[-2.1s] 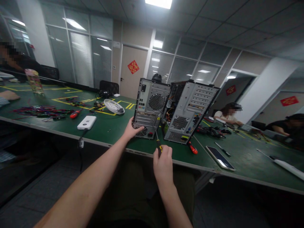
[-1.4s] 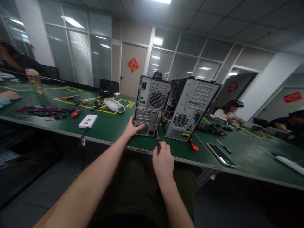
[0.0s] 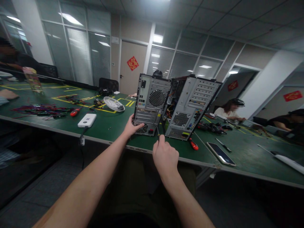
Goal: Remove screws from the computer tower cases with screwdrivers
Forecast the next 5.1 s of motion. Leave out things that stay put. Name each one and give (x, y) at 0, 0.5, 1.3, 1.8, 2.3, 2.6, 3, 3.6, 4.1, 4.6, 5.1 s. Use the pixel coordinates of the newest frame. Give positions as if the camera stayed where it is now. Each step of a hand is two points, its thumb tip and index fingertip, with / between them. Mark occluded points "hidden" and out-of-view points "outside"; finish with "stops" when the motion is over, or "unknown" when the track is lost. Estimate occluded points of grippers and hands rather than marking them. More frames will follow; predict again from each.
right hand: (158, 142)/(160, 140) (161, 142)/(162, 142) (160, 143)/(160, 144) (160, 144)/(161, 144) (159, 143)/(160, 143) (160, 143)/(161, 143) (160, 143)/(161, 142) (162, 140)/(161, 142) (162, 145)/(165, 143) (162, 141)/(162, 141) (162, 144)/(161, 143)

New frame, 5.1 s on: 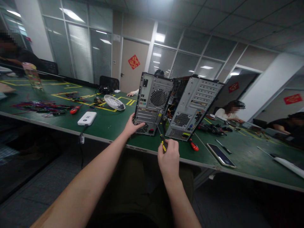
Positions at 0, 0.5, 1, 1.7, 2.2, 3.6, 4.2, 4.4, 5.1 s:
right hand: (163, 144)/(162, 143) (163, 141)/(162, 141) (163, 145)/(162, 143) (162, 148)/(162, 143) (164, 145)/(166, 143) (166, 148)/(167, 146) (164, 152)/(163, 145) (163, 152)/(164, 146) (162, 150)/(164, 145)

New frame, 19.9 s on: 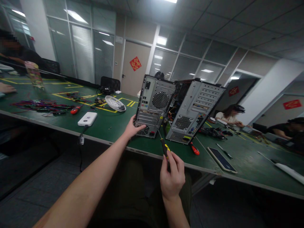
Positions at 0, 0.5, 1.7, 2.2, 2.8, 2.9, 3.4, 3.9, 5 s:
black and yellow screwdriver: (163, 144) (163, 143) (163, 142) (162, 143) (160, 140) (159, 139) (160, 136) (163, 142) (153, 185)
left hand: (145, 126)/(136, 115) (145, 126)/(136, 115) (145, 126)/(137, 115) (145, 126)/(137, 115) (145, 126)/(137, 115) (145, 126)/(137, 115) (145, 126)/(137, 115) (145, 126)/(136, 115) (113, 127)/(111, 127)
right hand: (165, 158)/(167, 149) (164, 156)/(166, 149) (162, 147)/(163, 145) (163, 148)/(163, 146) (161, 147)/(159, 142) (160, 146)/(158, 141) (161, 146)/(161, 143) (163, 146)/(165, 144) (155, 195)/(154, 189)

